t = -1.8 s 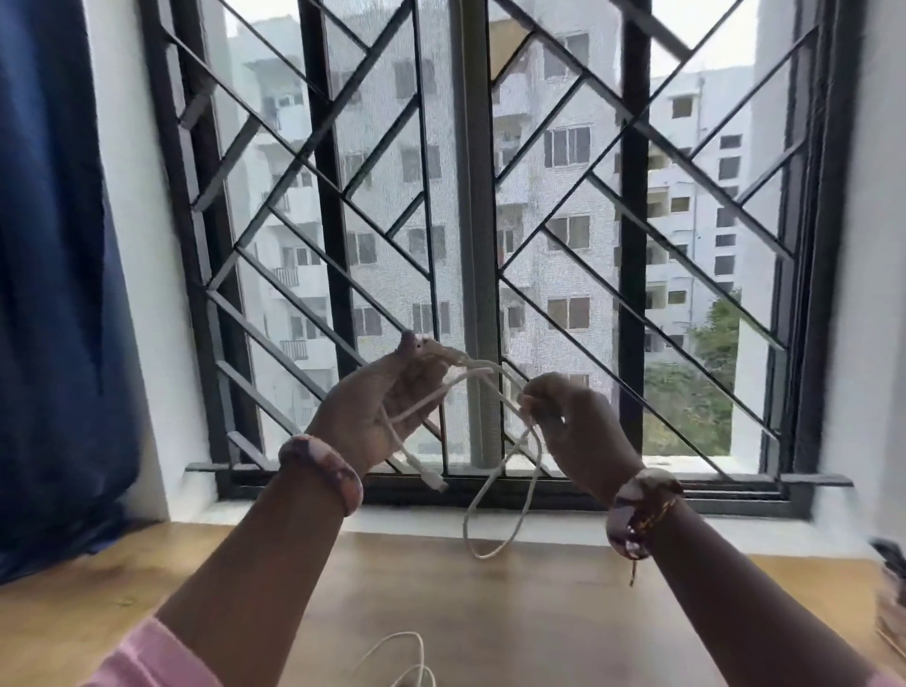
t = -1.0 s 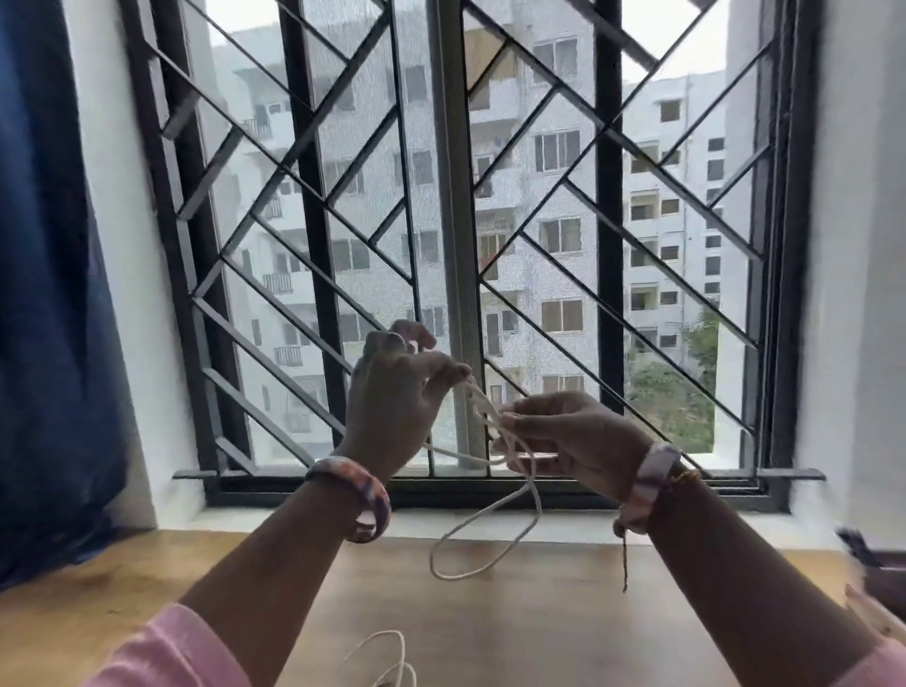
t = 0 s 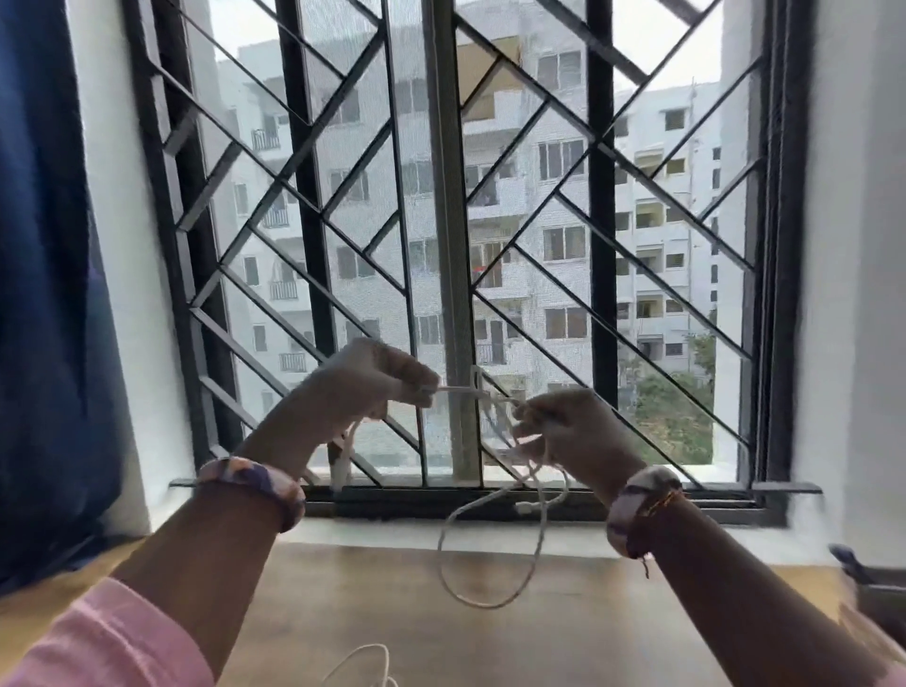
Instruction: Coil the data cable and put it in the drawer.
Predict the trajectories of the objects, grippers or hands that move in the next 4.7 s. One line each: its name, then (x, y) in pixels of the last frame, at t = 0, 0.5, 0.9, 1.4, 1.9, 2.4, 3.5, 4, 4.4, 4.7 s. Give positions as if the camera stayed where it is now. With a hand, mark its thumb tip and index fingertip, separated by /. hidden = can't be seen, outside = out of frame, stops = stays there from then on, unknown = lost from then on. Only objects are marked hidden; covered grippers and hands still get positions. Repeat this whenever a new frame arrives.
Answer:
white data cable: (498, 453) (569, 417) (520, 414) (533, 417) (514, 431) (477, 355) (563, 299) (617, 352) (462, 249) (366, 333)
left hand: (428, 397)/(433, 390) (395, 405)/(397, 403) (469, 399)/(475, 385) (382, 438)/(406, 446) (548, 396)/(547, 403) (424, 333)/(425, 347) (501, 257)/(531, 219) (597, 329)/(619, 327) (421, 219)/(424, 212) (333, 245)/(337, 251)
right hand: (524, 418)/(514, 429) (590, 393)/(575, 408) (549, 379)/(541, 386) (620, 362)/(608, 372) (535, 353)/(539, 370) (627, 440)/(634, 420) (602, 359)/(587, 372) (577, 303)/(558, 301) (493, 303)/(476, 291) (407, 334)/(383, 324)

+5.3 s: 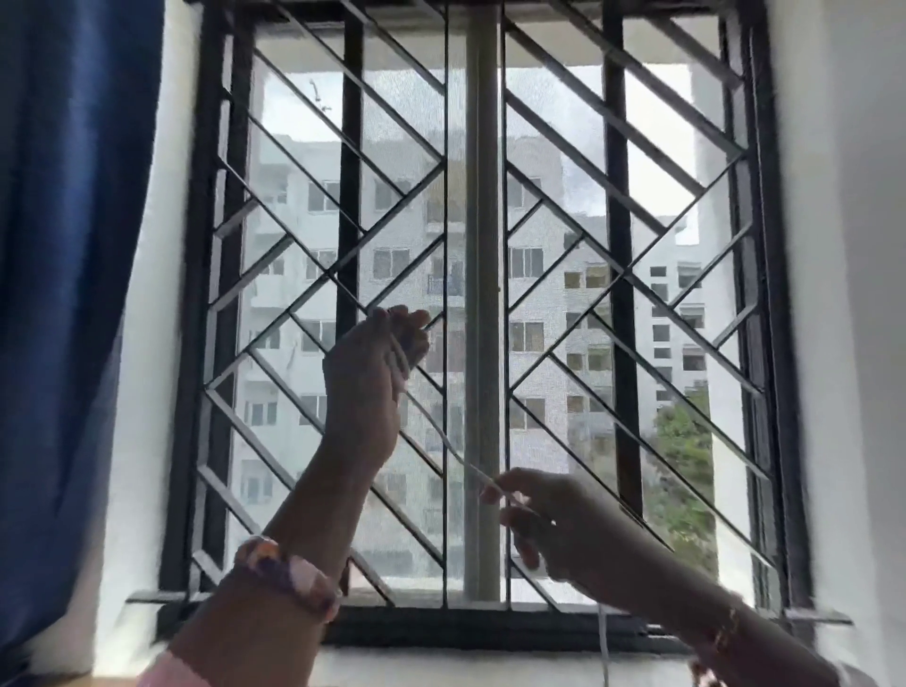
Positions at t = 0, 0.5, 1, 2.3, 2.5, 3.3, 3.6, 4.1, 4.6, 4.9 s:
white data cable: (432, 418) (480, 406) (466, 463) (485, 457) (443, 434) (491, 512) (482, 517) (508, 531) (508, 543) (493, 542)
left hand: (387, 312)/(413, 315) (472, 348)/(523, 374) (429, 444)/(422, 458) (470, 391)/(529, 411) (417, 366)/(451, 385) (507, 487)/(498, 507) (506, 489)/(505, 515) (516, 486)/(516, 474) (498, 523)/(500, 483) (505, 538)/(502, 492)
right hand: (494, 503)/(483, 512) (516, 424)/(514, 450) (518, 464)/(522, 482) (510, 485)/(523, 515) (476, 530)/(462, 522) (496, 473)/(471, 452) (484, 514)/(474, 462) (512, 496)/(520, 521) (508, 537)/(504, 523) (505, 539)/(506, 506)

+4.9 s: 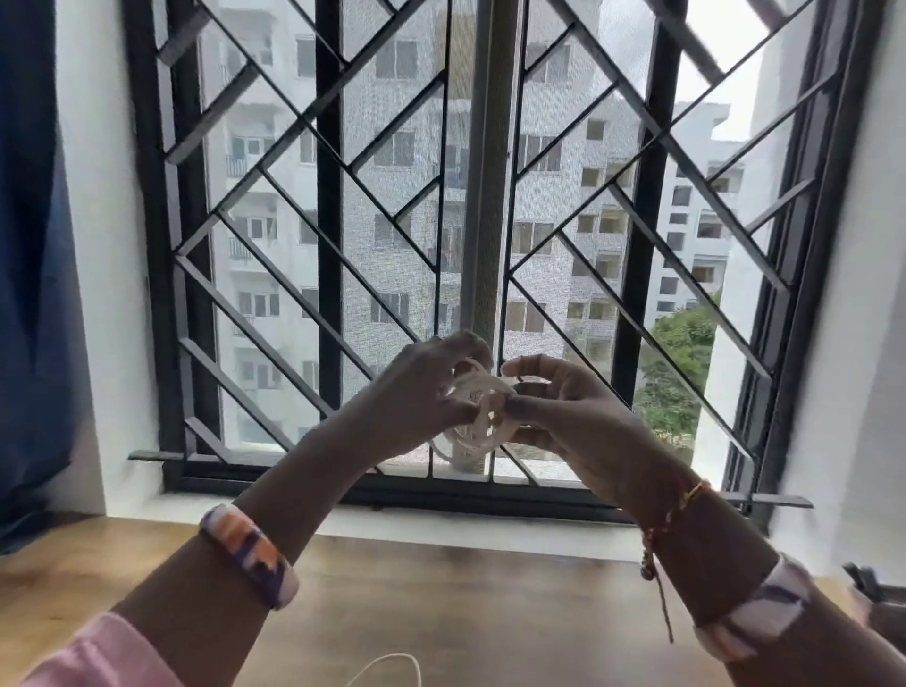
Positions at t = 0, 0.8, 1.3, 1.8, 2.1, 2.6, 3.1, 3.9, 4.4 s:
white data cable: (476, 414) (477, 425) (476, 425) (484, 443) (492, 429) (486, 410) (492, 431) (535, 401) (533, 432)
left hand: (489, 411)/(490, 365) (497, 413)/(515, 382) (482, 402)/(499, 390) (493, 417)/(489, 439) (522, 413)/(521, 425) (495, 378)/(503, 412) (499, 403)/(508, 434) (551, 399)/(535, 433) (584, 426)/(529, 444)
right hand: (487, 410)/(493, 377) (496, 432)/(479, 376) (483, 436)/(458, 436) (484, 429)/(479, 411) (553, 378)/(535, 382) (499, 396)/(469, 419) (499, 436)/(506, 394) (548, 369)/(543, 365) (549, 383)/(546, 400)

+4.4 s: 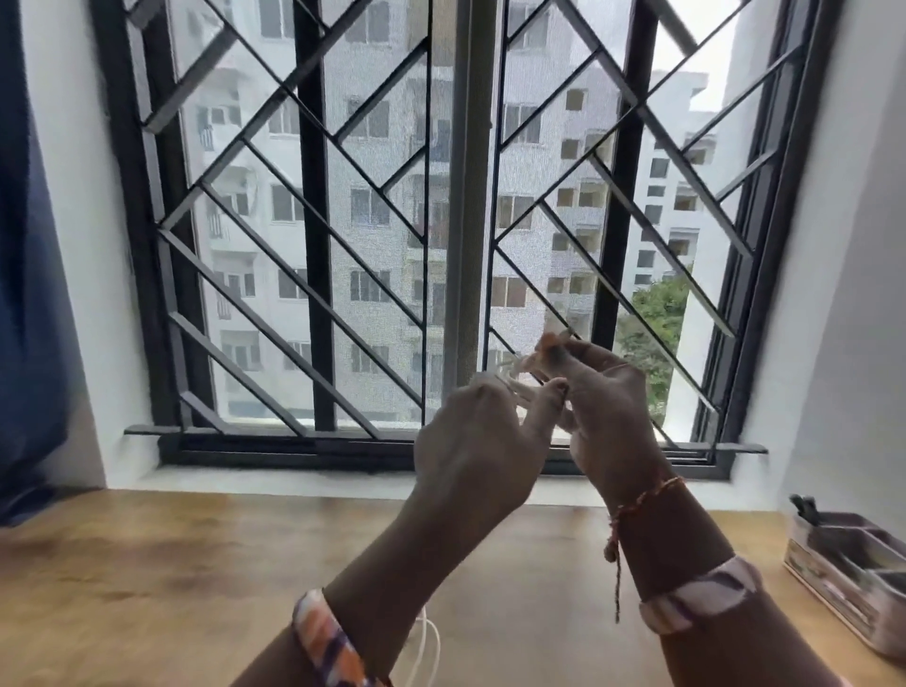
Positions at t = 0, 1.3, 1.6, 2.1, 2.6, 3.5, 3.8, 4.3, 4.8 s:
white data cable: (524, 380) hidden outside outside hidden hidden hidden hidden hidden
white data cable: (425, 649) (425, 649) (425, 649) (425, 649) (425, 649) (430, 590) (452, 488) (563, 469) (468, 418)
right hand: (537, 336)/(534, 352) outside outside outside outside outside/(501, 681) (537, 528)/(516, 505) (543, 333)/(527, 331) (456, 464)/(457, 471)

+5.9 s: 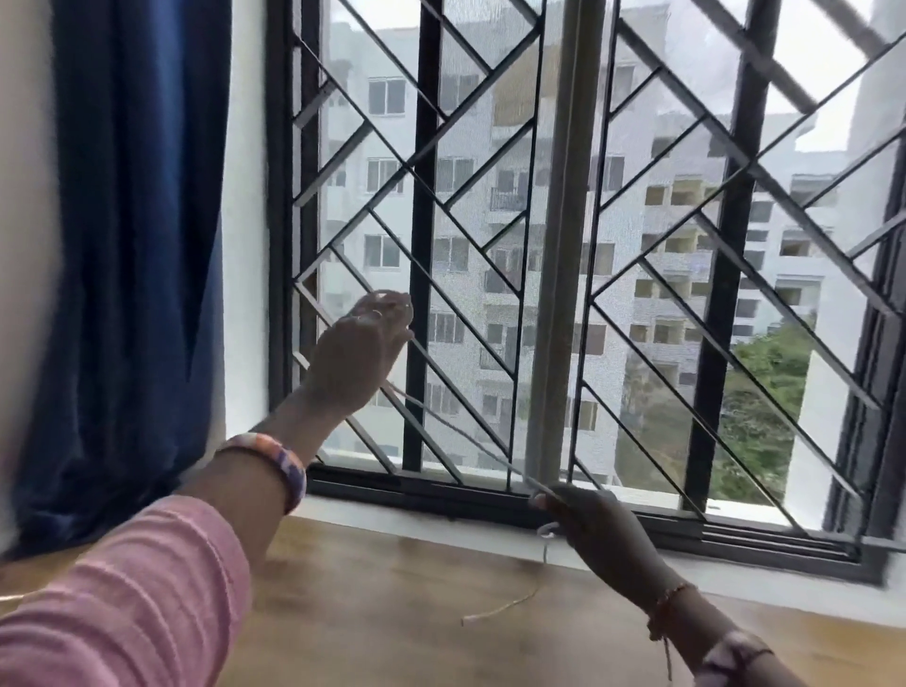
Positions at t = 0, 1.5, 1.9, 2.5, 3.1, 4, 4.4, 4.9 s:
white data cable: (488, 453) (533, 454) (528, 545) (585, 402) (588, 522) (502, 444) (506, 425) (453, 362)
left hand: (403, 328)/(401, 307) (337, 408)/(338, 398) (472, 379)/(473, 389) (492, 419)/(488, 451) (509, 373)/(504, 367) (426, 286)/(421, 291) (470, 421)/(454, 467) (367, 240)/(384, 240)
right hand: (531, 499)/(536, 505) (687, 518)/(678, 517) (593, 511)/(583, 500) (607, 405)/(590, 393) (530, 427)/(524, 422) (505, 472)/(493, 484) (565, 411)/(566, 408) (551, 473)/(554, 482)

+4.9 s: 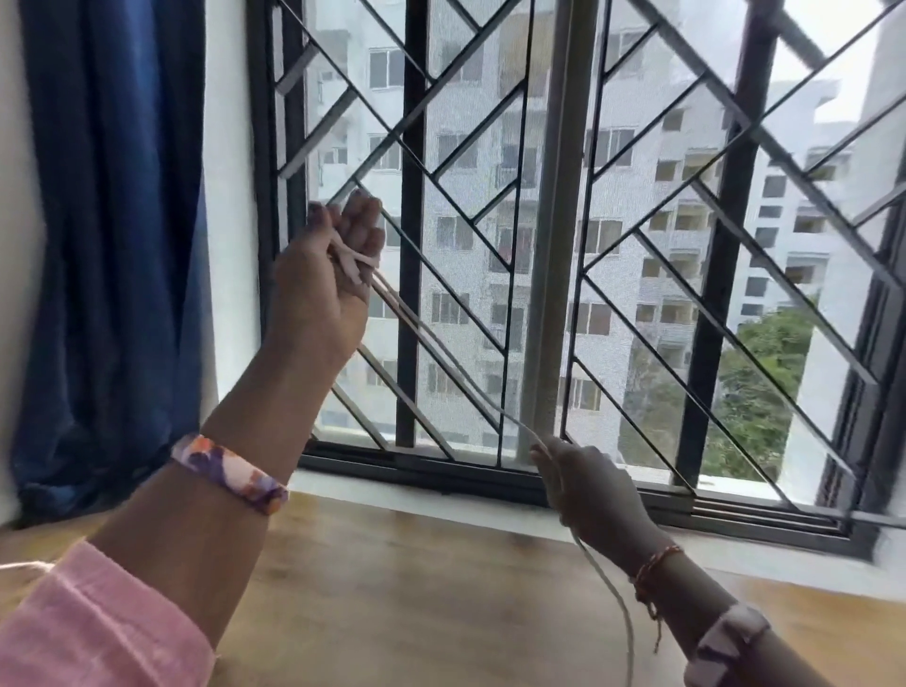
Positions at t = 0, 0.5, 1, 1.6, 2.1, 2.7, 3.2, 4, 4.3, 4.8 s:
white data cable: (425, 333) (494, 415) (416, 323) (431, 366) (397, 381) (502, 459) (472, 424) (481, 437) (479, 446) (459, 428)
left hand: (333, 205)/(348, 203) (440, 405)/(408, 443) (364, 264)/(379, 262) (398, 356)/(414, 376) (353, 312)/(363, 303) (526, 409)/(524, 464) (480, 408)/(473, 416) (476, 367)/(500, 411) (481, 385)/(496, 429) (441, 368)/(480, 383)
right hand: (530, 446)/(534, 456) (595, 392)/(582, 405) (502, 439)/(510, 459) (605, 374)/(598, 396) (492, 503)/(510, 503) (562, 432)/(560, 437) (504, 479)/(503, 478) (487, 481)/(494, 485) (483, 455)/(495, 452) (509, 432)/(518, 429)

